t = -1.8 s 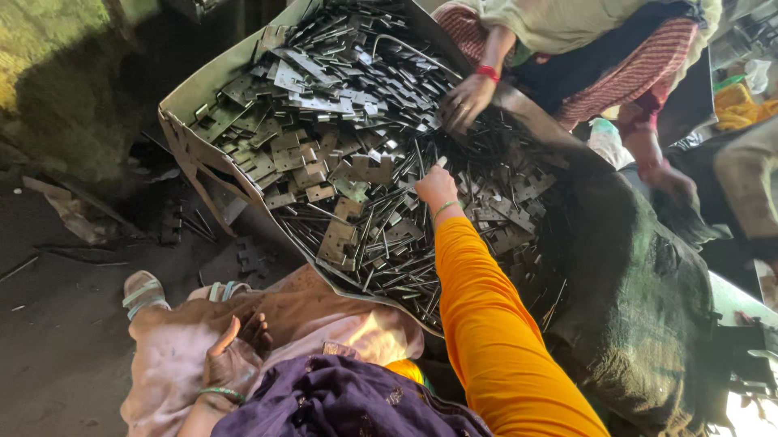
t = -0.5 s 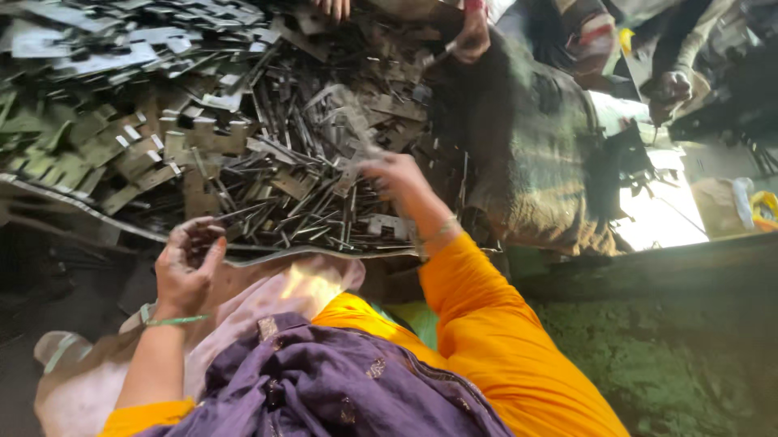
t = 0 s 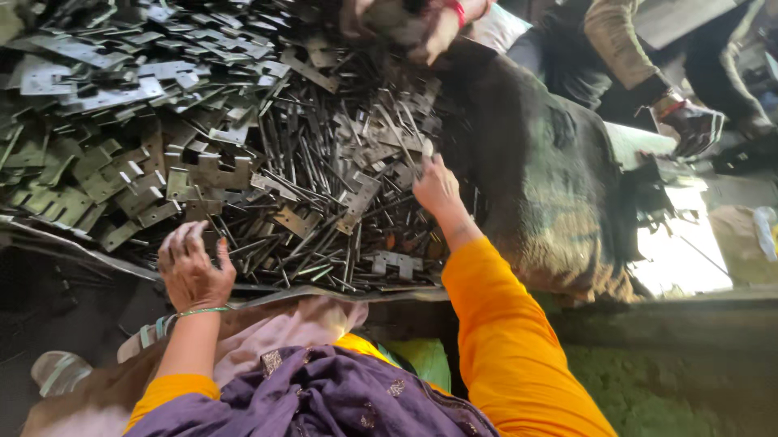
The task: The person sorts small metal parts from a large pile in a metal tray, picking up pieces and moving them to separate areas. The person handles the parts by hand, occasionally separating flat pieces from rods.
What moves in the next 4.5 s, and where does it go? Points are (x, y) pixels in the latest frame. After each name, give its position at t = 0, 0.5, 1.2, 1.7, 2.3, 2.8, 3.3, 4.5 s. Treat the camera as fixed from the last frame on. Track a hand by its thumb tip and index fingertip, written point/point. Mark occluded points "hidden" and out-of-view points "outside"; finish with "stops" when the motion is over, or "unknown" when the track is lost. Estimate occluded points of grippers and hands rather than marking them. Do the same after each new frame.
bent wire rake tool: (401, 127) (386, 129) (444, 240) (407, 205) (398, 228) (446, 259) (451, 242) (196, 63)
right hand: (416, 178)/(424, 164) (407, 162)/(409, 156) (473, 297)/(486, 252) (445, 252)/(448, 205) (450, 267)/(438, 223) (535, 301)/(520, 273) (501, 297)/(499, 269) (241, 120)/(245, 83)

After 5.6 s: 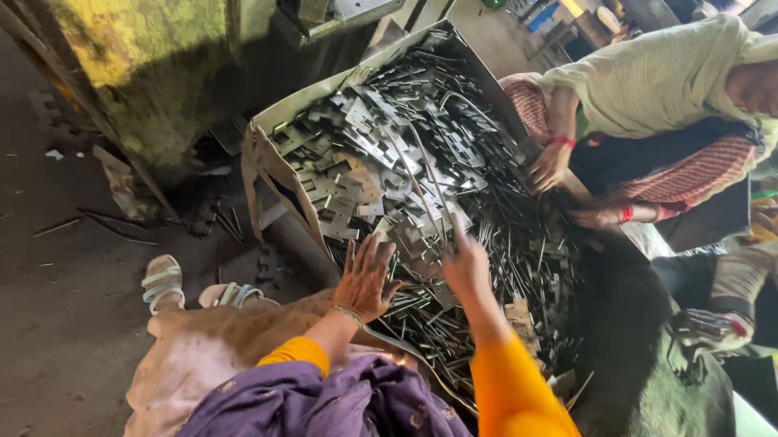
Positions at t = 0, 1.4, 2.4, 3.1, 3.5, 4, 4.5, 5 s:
bent wire rake tool: (419, 176) (451, 179) (383, 155) (400, 194) stops
rusty hinge plate: hidden hidden hidden hidden hidden hidden (526, 392) (507, 359)
left hand: (400, 284)/(391, 241) (402, 287)/(390, 239) (399, 278)/(393, 246) (406, 268)/(389, 252) (421, 282)/(399, 278) (414, 297)/(409, 284) (407, 293)/(412, 272) (422, 292)/(430, 283)
right hand: (447, 251)/(460, 215) (466, 249)/(473, 223) (393, 215)/(409, 196) (544, 398)/(557, 373) (520, 375)/(533, 365) (525, 383)/(529, 365) (522, 385)/(528, 372) (513, 351)/(523, 324)

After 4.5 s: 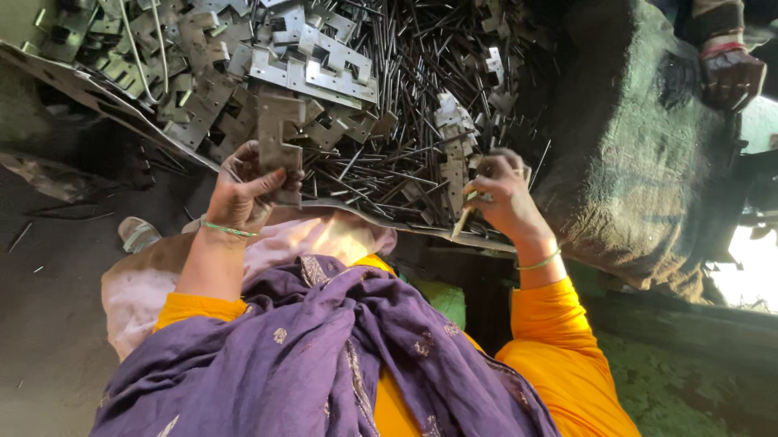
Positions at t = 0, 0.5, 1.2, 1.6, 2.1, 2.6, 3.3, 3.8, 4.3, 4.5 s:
notched steel hinge plate: (280, 143) (308, 137) (305, 151) (253, 160) (283, 178) (301, 181) (342, 169) (390, 185) (653, 167) (633, 166)
rusty hinge plate: (466, 212) (441, 188) (371, 159) (371, 159) (371, 159) (371, 159) (371, 159) (371, 159) hidden hidden
notched steel hinge plate: hidden hidden hidden (451, 178) (459, 163) (468, 173) (448, 168) (401, 198) (653, 167) (633, 166)
left hand: (280, 172)/(278, 143) (320, 158)/(326, 143) (310, 157)/(307, 148) (256, 131)/(260, 126) (300, 161)/(300, 147) (326, 169)/(331, 157) (357, 176)/(364, 163) (385, 148)/(408, 160) (377, 171)/(394, 145) (375, 164)/(387, 153)
right hand: (467, 205)/(468, 190) (450, 175)/(452, 140) (450, 162)/(458, 142) (447, 208)/(466, 179) (455, 196)/(472, 162) (478, 199)/(477, 181) (451, 190)/(455, 169) (401, 208)/(405, 178) (629, 190)/(650, 172) (618, 182)/(635, 166)

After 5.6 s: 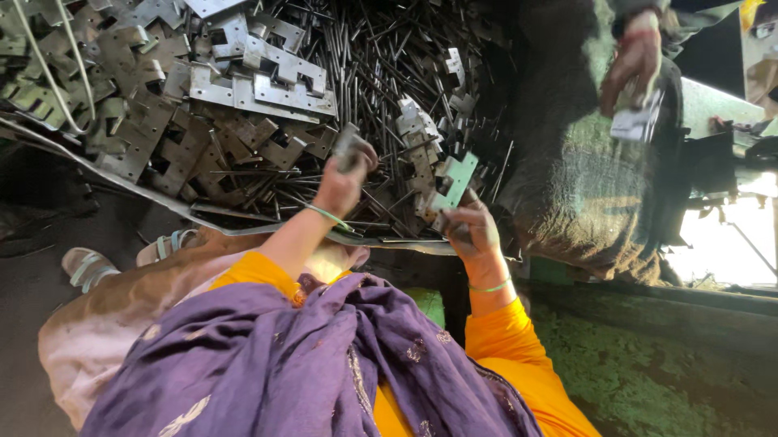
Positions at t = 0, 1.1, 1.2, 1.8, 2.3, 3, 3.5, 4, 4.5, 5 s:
notched steel hinge plate: (348, 148) (581, 145) (600, 141) (584, 152) (568, 164) hidden hidden hidden hidden hidden
notched steel hinge plate: (453, 186) (582, 145) (600, 141) (584, 153) (568, 164) hidden hidden hidden hidden hidden
notched steel hinge plate: hidden hidden hidden (202, 106) (152, 133) (330, 164) (574, 148) (570, 179) stops
notched steel hinge plate: hidden hidden hidden hidden (462, 177) (343, 163) (574, 148) (570, 179) stops
notched steel hinge plate: hidden hidden hidden hidden hidden hidden (228, 91) (248, 129) (355, 190) (326, 191)
notched steel hinge plate: hidden hidden hidden hidden hidden hidden hidden hidden (435, 163) (382, 168)
left hand: (369, 159)/(374, 157) (309, 152)/(293, 131) (323, 160)/(311, 145) (267, 133)/(258, 118) (224, 122)/(226, 124) (357, 172)/(346, 152) (281, 142)/(263, 130) (271, 132)/(263, 124) (338, 193)/(343, 184) (319, 163)/(342, 159)
right hand: (447, 212)/(449, 185) (554, 165)/(577, 140) (576, 169)/(602, 139) (435, 166)/(445, 147) (512, 151)/(502, 136) (388, 188)/(382, 170) (563, 168)/(578, 140) (423, 186)/(427, 146) (458, 174)/(456, 148) (399, 206)/(398, 176)

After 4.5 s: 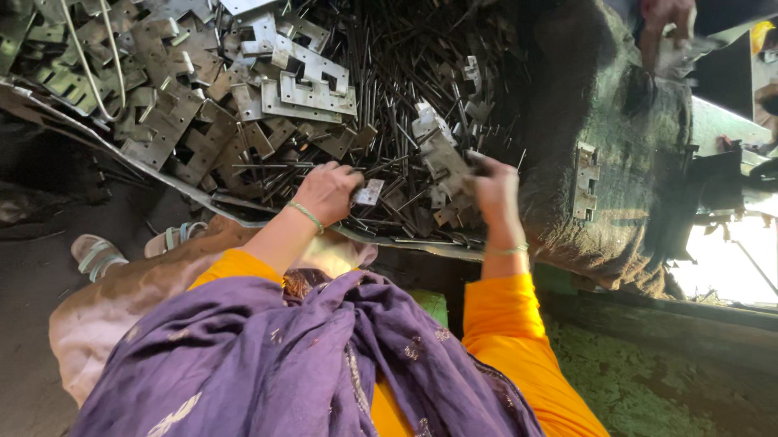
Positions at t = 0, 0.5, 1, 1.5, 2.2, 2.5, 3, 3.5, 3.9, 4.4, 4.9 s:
notched steel hinge plate: (368, 191) (342, 189) (462, 164) (580, 153) (577, 175) (577, 175) hidden hidden hidden hidden hidden
notched steel hinge plate: (450, 168) (402, 168) (460, 165) (580, 153) (577, 175) (577, 175) hidden hidden hidden hidden hidden
notched steel hinge plate: hidden hidden hidden hidden (314, 155) (252, 156) (318, 154) (386, 186) (365, 208) (633, 177) (617, 194)
notched steel hinge plate: hidden hidden hidden hidden hidden (404, 219) (468, 180) (459, 184) (376, 213) (633, 177) (617, 194)
left hand: (351, 192)/(355, 184) (334, 161)/(357, 159) (319, 168)/(287, 137) (277, 140)/(270, 130) (288, 135)/(290, 135) (225, 103)/(251, 95) (335, 160)/(329, 150) (392, 186)/(397, 185) (364, 170)/(386, 184) (252, 182)/(231, 162) (268, 171)/(274, 154)
right hand: (469, 180)/(469, 156) (410, 208)/(411, 179) (477, 189)/(481, 165) (564, 178)/(571, 156) (403, 225)/(424, 191) (398, 217)/(411, 179) (494, 196)/(503, 169) (475, 207)/(471, 177) (390, 226)/(390, 196) (605, 193)/(621, 176) (494, 158)/(505, 141)

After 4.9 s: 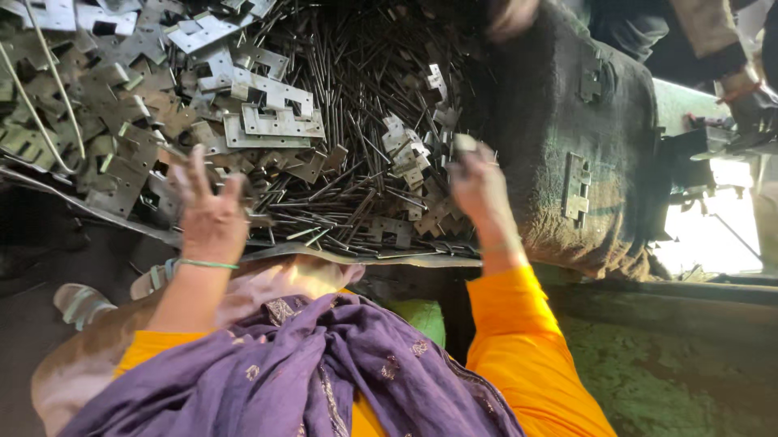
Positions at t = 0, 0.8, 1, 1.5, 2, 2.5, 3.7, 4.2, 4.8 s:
notched steel hinge plate: hidden (257, 204) (221, 166) (202, 179) (254, 163) (263, 188) (531, 159) (562, 192) (562, 192)
notched steel hinge plate: hidden hidden hidden hidden hidden (460, 198) (531, 159) (562, 192) (562, 192)
notched steel hinge plate: hidden hidden hidden hidden hidden hidden hidden (274, 170) (308, 180)
left hand: (235, 201)/(239, 184) (263, 189)/(251, 168) (256, 177)/(239, 169) (216, 190)/(220, 148) (276, 182)/(278, 159) (272, 185)/(273, 174) (199, 197)/(178, 175) (257, 167)/(256, 159) (300, 195)/(308, 188)
right hand: (458, 164)/(466, 147) (418, 171)/(429, 150) (421, 164)/(422, 151) (450, 192)/(441, 170) (434, 232)/(426, 202) (472, 216)/(471, 192) (519, 184)/(534, 168) (470, 187)/(479, 175) (453, 179)/(452, 163)

